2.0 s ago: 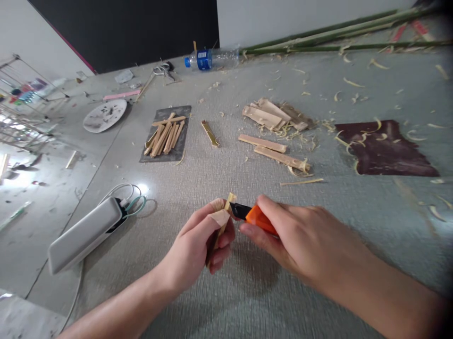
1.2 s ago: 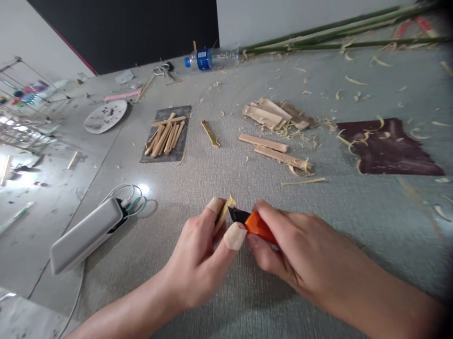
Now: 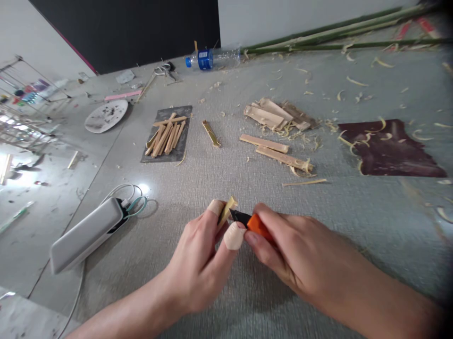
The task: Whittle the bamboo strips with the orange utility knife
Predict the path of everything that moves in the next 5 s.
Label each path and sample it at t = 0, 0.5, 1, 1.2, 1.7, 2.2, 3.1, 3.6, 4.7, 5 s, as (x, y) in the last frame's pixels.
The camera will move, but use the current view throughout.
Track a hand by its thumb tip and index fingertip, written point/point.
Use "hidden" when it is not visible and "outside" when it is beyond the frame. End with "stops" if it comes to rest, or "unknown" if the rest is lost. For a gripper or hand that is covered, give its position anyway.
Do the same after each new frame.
orange utility knife: (258, 226) (256, 220) (260, 214) (271, 197) (292, 190) (269, 224) (267, 226) (262, 223) (275, 211) (266, 225)
short bamboo strip: (224, 215) (227, 214) (231, 207) (226, 210) (232, 217) (231, 214) (230, 215) (227, 214) (230, 216) (230, 216)
left hand: (241, 226)/(228, 240) (241, 215)/(230, 238) (245, 205)/(234, 229) (245, 211)/(230, 235) (245, 217)/(249, 235) (238, 213)/(236, 233) (244, 218)/(239, 224) (245, 220)/(234, 224) (245, 221)/(240, 229) (247, 222)/(237, 231)
right hand: (242, 232)/(259, 242) (246, 227)/(264, 231) (255, 217)/(269, 223) (274, 199)/(291, 206) (272, 193)/(293, 207) (254, 231)/(274, 240) (251, 232)/(267, 242) (248, 230)/(263, 232) (257, 213)/(283, 230) (249, 230)/(270, 240)

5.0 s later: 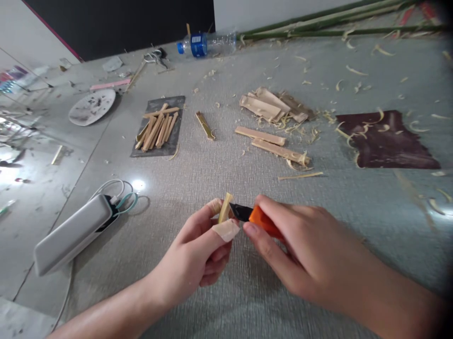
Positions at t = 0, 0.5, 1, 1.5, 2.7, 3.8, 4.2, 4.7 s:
orange utility knife: (261, 220) (259, 222) (253, 208) (287, 176) (269, 219) (253, 214) (251, 218) (251, 218)
short bamboo strip: (224, 212) (222, 215) (222, 203) (218, 205) (220, 212) (211, 201) (214, 205) (216, 204)
left hand: (241, 217)/(231, 227) (244, 215)/(233, 231) (237, 204)/(225, 223) (231, 208)/(227, 223) (237, 217)/(233, 232) (218, 203)/(226, 226) (221, 213)/(226, 224) (223, 212)/(228, 226)
right hand: (244, 226)/(265, 236) (243, 228)/(259, 230) (241, 208)/(260, 213) (265, 177)/(285, 192) (254, 213)/(277, 227) (244, 223)/(243, 215) (240, 225)/(242, 220) (240, 227)/(244, 223)

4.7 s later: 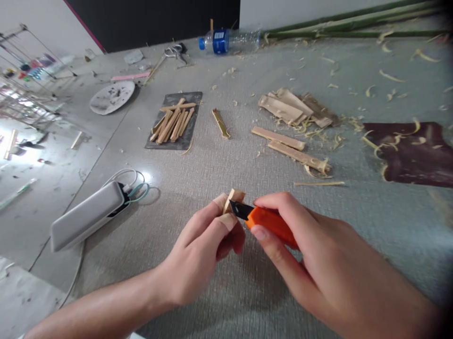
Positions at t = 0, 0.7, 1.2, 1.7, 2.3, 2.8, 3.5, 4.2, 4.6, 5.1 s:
orange utility knife: (268, 221) (271, 220) (272, 221) (269, 224) (264, 211) (279, 213) (273, 222) stops
left hand: (237, 213)/(241, 227) (233, 204)/(232, 230) (235, 206)/(235, 221) (244, 223)/(239, 228) (246, 206)/(235, 225) (236, 206)/(234, 222) (246, 215)/(238, 225) (246, 216)/(244, 223) (249, 222)/(244, 217) (250, 223)/(245, 220)
right hand: (256, 229)/(259, 226) (260, 228)/(259, 218) (259, 228)/(256, 214) (252, 234)/(254, 222) (261, 217)/(266, 199) (258, 218)/(281, 232) (251, 227)/(278, 239) (252, 230)/(276, 239) (254, 230)/(272, 236) (254, 233)/(273, 240)

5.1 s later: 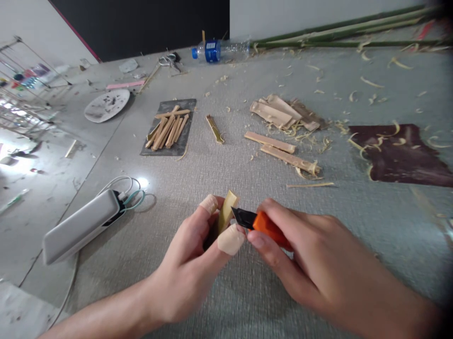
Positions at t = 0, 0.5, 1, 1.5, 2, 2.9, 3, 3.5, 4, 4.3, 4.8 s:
orange utility knife: (267, 227) (267, 227) (267, 228) (260, 227) (289, 178) (265, 227) (265, 227) (265, 229) (264, 229) (262, 225) (318, 164)
short bamboo strip: (225, 214) (225, 214) (224, 215) (218, 214) (227, 222) (222, 217) (222, 216) (222, 216) (220, 217) (220, 215) (229, 225)
left hand: (242, 227)/(239, 224) (242, 226)/(240, 224) (248, 226)/(238, 227) (240, 227)/(223, 236) (246, 221)/(226, 241) (246, 225)/(236, 233) (245, 225)/(237, 232) (244, 226)/(234, 235) (242, 226)/(232, 236) (244, 222)/(229, 238) (251, 217)/(234, 241)
right hand: (247, 236)/(266, 243) (246, 237)/(267, 244) (249, 238)/(265, 246) (251, 238)/(262, 242) (281, 192)/(292, 197) (249, 238)/(267, 245) (249, 238)/(266, 245) (250, 239)/(264, 247) (248, 235)/(267, 247) (248, 232)/(267, 242) (286, 184)/(300, 190)

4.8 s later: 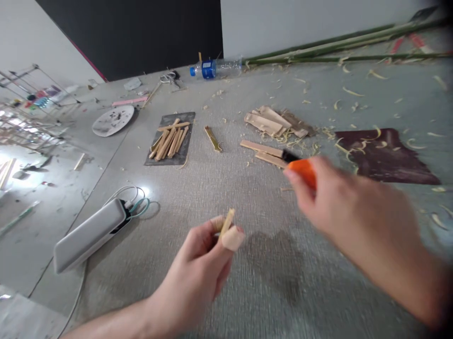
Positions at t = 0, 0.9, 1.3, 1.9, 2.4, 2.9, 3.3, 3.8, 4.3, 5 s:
orange utility knife: (302, 169) (269, 226) (265, 229) (264, 230) (259, 230) (257, 215) (293, 186) (267, 225) (262, 230) (259, 234)
short bamboo strip: (226, 227) (226, 219) (228, 220) (228, 221) (226, 224) (227, 211) (228, 219) (225, 218) (228, 221) (226, 230)
left hand: (245, 219)/(231, 242) (243, 223)/(235, 237) (244, 224)/(233, 241) (246, 229)/(237, 241) (246, 227)/(235, 246) (241, 216)/(228, 237) (243, 225)/(236, 238) (240, 226)/(233, 237) (245, 233)/(233, 247) (255, 238)/(241, 250)
right hand: (276, 188)/(290, 194) (250, 229)/(275, 245) (246, 233)/(270, 247) (247, 232)/(259, 243) (246, 231)/(257, 228) (244, 214)/(267, 217) (280, 186)/(300, 199) (246, 229)/(277, 242) (243, 233)/(259, 242) (254, 227)/(255, 238)

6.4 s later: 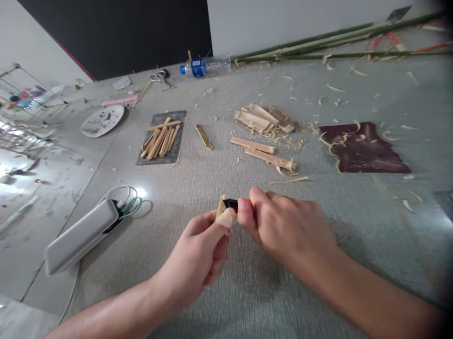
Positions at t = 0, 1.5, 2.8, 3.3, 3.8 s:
orange utility knife: (245, 208) (241, 211) (245, 215) (243, 215) (236, 206)
short bamboo strip: (219, 210) (207, 211) (211, 213) (209, 215) (207, 205)
left hand: (235, 208)/(225, 234) (230, 213)/(222, 227) (229, 221)/(220, 231) (233, 213)/(221, 234) (225, 206)/(215, 226)
right hand: (243, 199)/(256, 212) (235, 220)/(245, 224) (230, 224)/(252, 225) (233, 224)/(250, 225) (234, 213)/(248, 210)

